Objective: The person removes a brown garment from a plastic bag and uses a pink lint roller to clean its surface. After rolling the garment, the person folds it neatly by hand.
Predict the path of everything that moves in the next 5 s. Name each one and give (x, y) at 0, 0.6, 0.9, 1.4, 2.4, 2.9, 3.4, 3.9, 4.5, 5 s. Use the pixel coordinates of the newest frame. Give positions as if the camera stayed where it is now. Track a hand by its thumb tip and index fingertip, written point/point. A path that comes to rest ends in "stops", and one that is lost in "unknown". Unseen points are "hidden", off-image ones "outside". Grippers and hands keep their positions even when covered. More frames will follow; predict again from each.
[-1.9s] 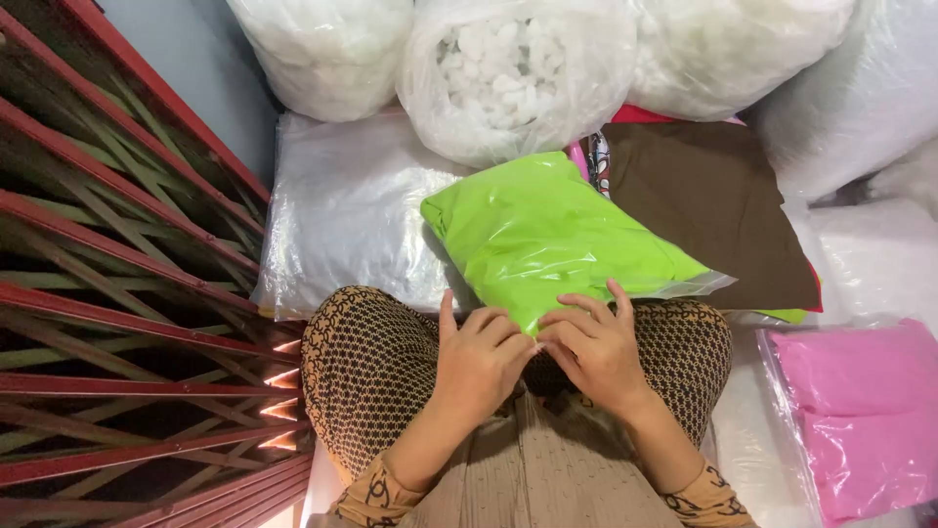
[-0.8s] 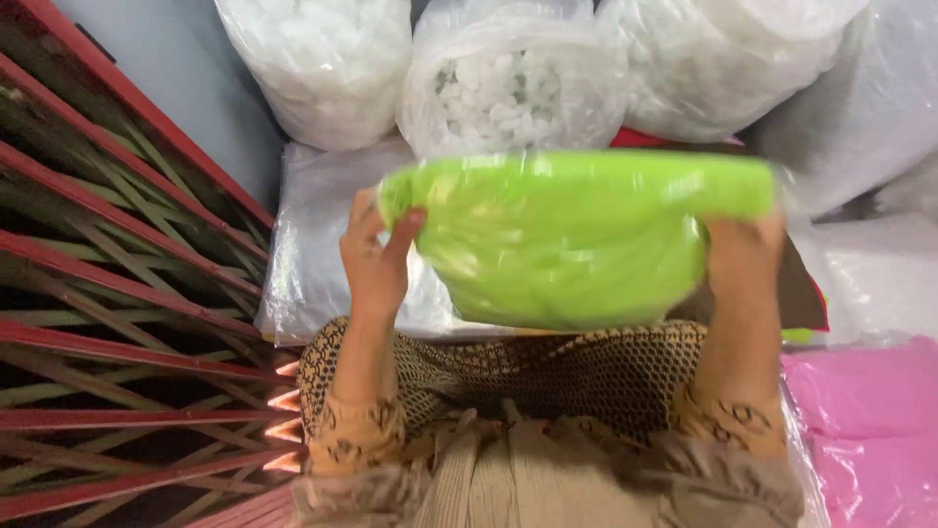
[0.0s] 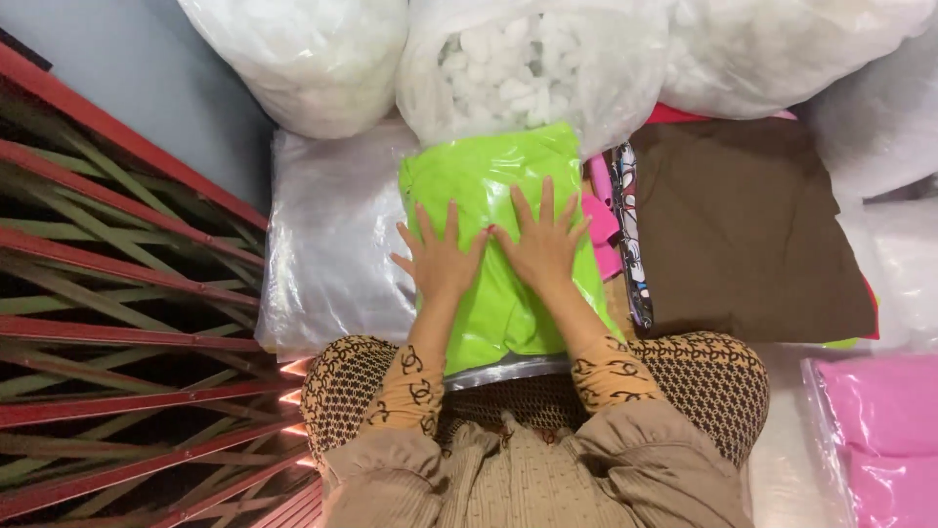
lime green cushion in clear plastic: (506, 249) (503, 250) (504, 257) (507, 249) (638, 259) outside outside outside outside outside
left hand: (486, 230)/(452, 208) (489, 247)/(459, 225) (473, 215)/(446, 193) (474, 256)/(444, 236) (518, 253)/(496, 218) outside outside (913, 385)/(934, 340) outside (882, 295)/(874, 246)
right hand: (494, 228)/(514, 192) (495, 244)/(509, 208) (532, 200)/(541, 168) (524, 253)/(536, 224) (763, 338)/(794, 314) outside outside outside outside (851, 334)/(919, 306)

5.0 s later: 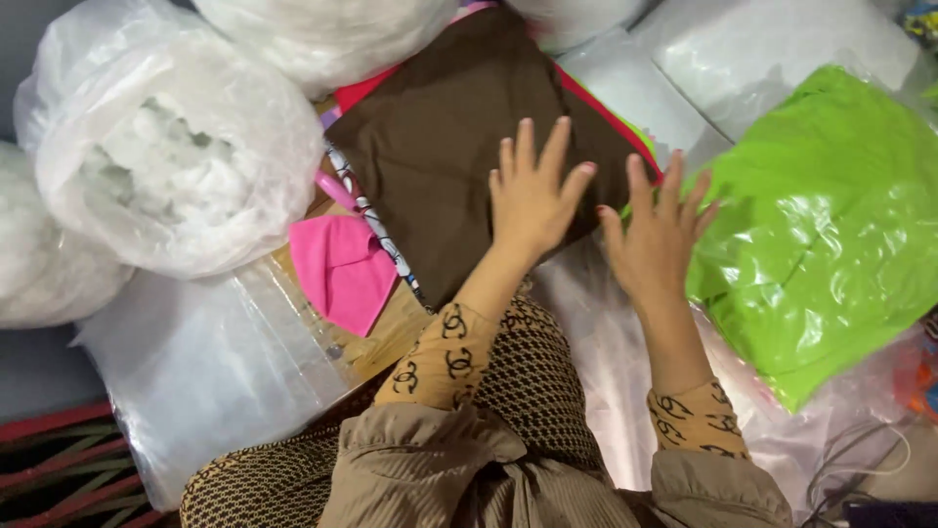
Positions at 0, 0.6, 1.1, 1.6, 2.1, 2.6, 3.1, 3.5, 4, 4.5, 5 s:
brown fabric cover: (462, 147) (462, 147) (462, 147) (471, 161) (437, 133) (183, 308) outside (178, 332) (232, 351) (243, 348) (239, 322)
left hand: (591, 170)/(565, 121) (445, 199)/(439, 176) (468, 224)/(452, 192) (474, 257)/(486, 244) (401, 163)/(427, 172) outside outside (177, 442)/(197, 423) (222, 447)/(231, 442) (169, 366)/(146, 367) (126, 334)/(124, 336)
right hand: (606, 214)/(634, 157) (500, 185)/(496, 167) (497, 221)/(492, 195) (517, 237)/(509, 233) (593, 189)/(540, 155) (283, 77)/(264, 73) (33, 250)/outside (330, 325)/(284, 328) (379, 359)/(356, 349) (241, 246)/(232, 218) (184, 204)/(200, 191)

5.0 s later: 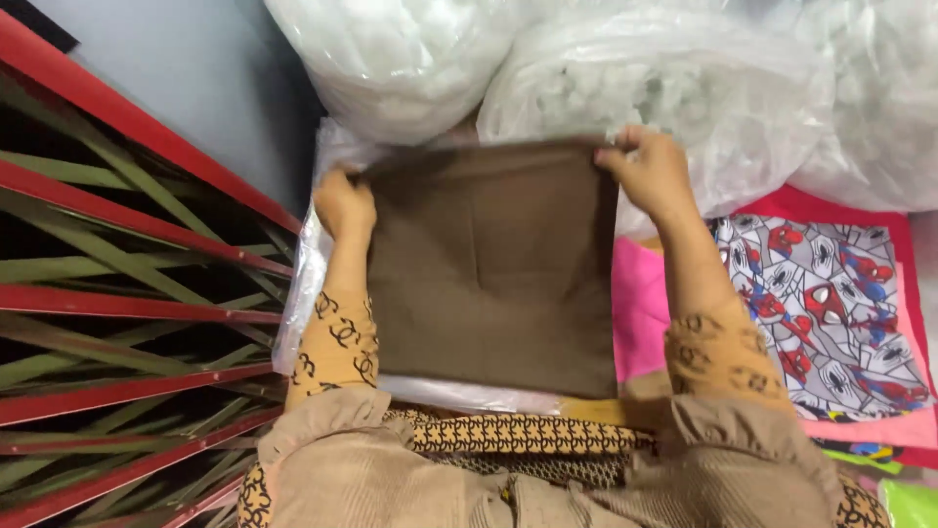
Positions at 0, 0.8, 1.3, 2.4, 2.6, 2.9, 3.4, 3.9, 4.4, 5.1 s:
brown fabric cover: (488, 264) (480, 252) (478, 254) (485, 283) (475, 281) stops
pink lint roller: (686, 243) (686, 243) (686, 243) (686, 243) (686, 243) (686, 243) (677, 223) (755, 267) (469, 347) (570, 372)
left hand: (362, 178)/(354, 176) (390, 327)/(363, 297) (378, 321)/(366, 317) (609, 297)/(598, 259) (573, 285)/(564, 245) (638, 265)/(660, 239) (662, 254)/(674, 224) (724, 323)/(755, 271) (433, 373)/(407, 298) (412, 348)/(400, 278)
right hand: (590, 153)/(607, 153) (660, 239)/(674, 237) (604, 340)/(602, 308) (683, 269)/(692, 257) (631, 276)/(650, 243) (668, 251)/(691, 231) (679, 239)/(686, 234) (753, 296)/(799, 303) (497, 358)/(496, 333) (611, 388)/(607, 361)

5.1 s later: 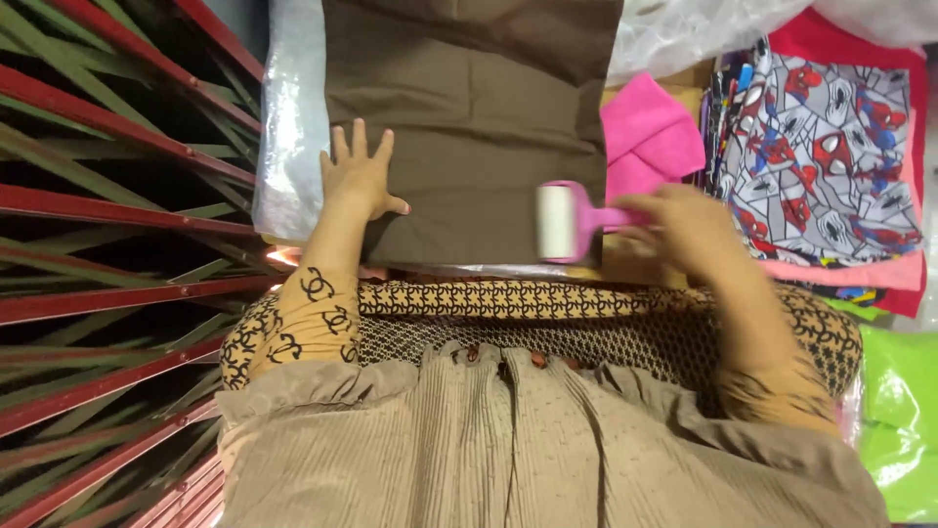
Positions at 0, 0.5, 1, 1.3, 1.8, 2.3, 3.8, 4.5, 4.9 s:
brown fabric cover: (469, 129) (469, 129) (469, 129) (469, 129) (469, 129) (469, 129) (469, 129) (469, 158) (459, 141)
pink lint roller: (577, 221) (597, 223) (591, 186) (478, 137) (478, 113) (491, 96) (517, 186) (633, 175) (545, 180)
left hand: (406, 212)/(387, 135) (433, 231)/(410, 140) (448, 239)/(413, 160) (446, 211)/(414, 135) (443, 224)/(416, 148) (444, 198)/(417, 126) (467, 193)/(435, 123) (488, 189)/(458, 116) (478, 163)/(438, 85)
right hand: (620, 234)/(616, 208) (633, 237)/(632, 210) (630, 196)/(622, 170) (521, 150)/(514, 124) (520, 126)/(514, 99) (535, 106)/(523, 76) (562, 193)/(545, 168) (684, 189)/(679, 165) (583, 197)/(576, 170)

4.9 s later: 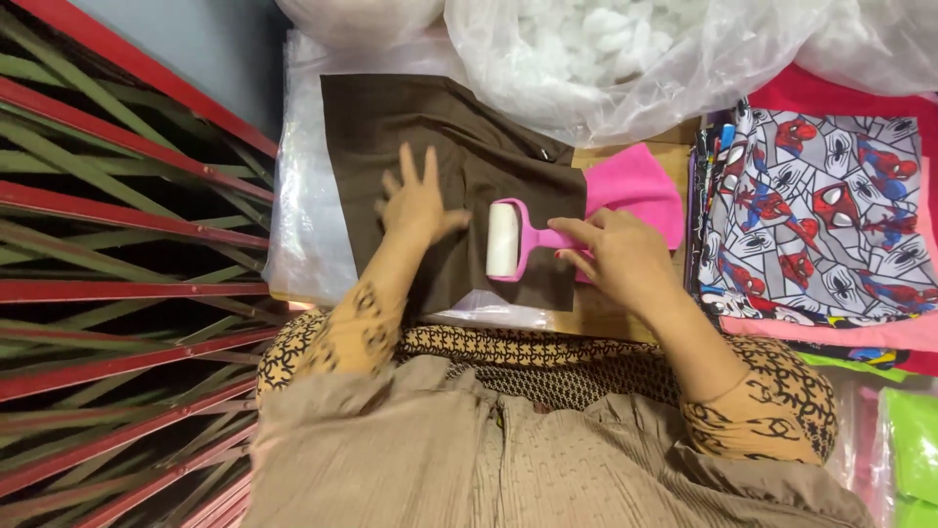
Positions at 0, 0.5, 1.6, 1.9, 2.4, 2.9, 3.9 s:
brown fabric cover: (451, 198) (453, 202) (455, 210) (509, 217) (515, 178) (478, 182) (468, 163)
pink lint roller: (523, 239) (551, 256) (580, 218) (635, 193) outside outside (483, 266)
left hand: (467, 220)/(429, 150) (421, 292)/(407, 217) (501, 145)/(504, 138) (411, 99)/(420, 101) (278, 117)/(282, 125) (344, 153)/(334, 123) (352, 198)/(359, 183)
right hand: (561, 255)/(555, 229) (595, 274)/(587, 247) (576, 269)/(603, 250) (647, 259)/(680, 215) outside (575, 73)/(570, 15) (518, 291)/(501, 268)

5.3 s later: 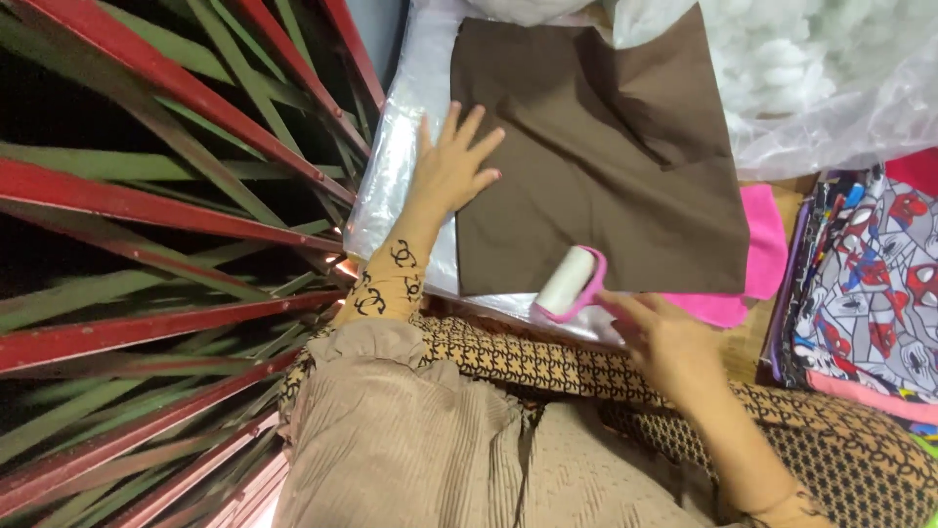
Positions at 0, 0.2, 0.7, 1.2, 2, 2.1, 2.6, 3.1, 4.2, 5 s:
brown fabric cover: (594, 161) (594, 161) (594, 161) (565, 172) (552, 178) (552, 178) (552, 178) (552, 178) (559, 189) (688, 198)
pink lint roller: (577, 287) (504, 257) (593, 229) (627, 264) (712, 215) (682, 226) (866, 212) (694, 285) (687, 58) hidden
pink cloth: (750, 257) (750, 257) (750, 257) (750, 257) (750, 257) (750, 257) (853, 248) (870, 230) stops
left hand: (498, 169)/(501, 132) (465, 139)/(471, 156) (527, 193)/(494, 164) (496, 237)/(461, 194) (629, 270)/(615, 231) (621, 265)/(605, 226) (589, 247)/(574, 206) (496, 221)/(472, 187) (445, 103)/(416, 74) (383, 229)/(402, 216)
right hand: (615, 330)/(597, 301) (540, 292)/(521, 271) (629, 281)/(618, 242) (666, 319)/(650, 275) (692, 268)/(709, 253) (684, 271)/(703, 259) (876, 265)/(902, 244) (725, 308)/(722, 287) (692, 95)/(730, 51) unknown

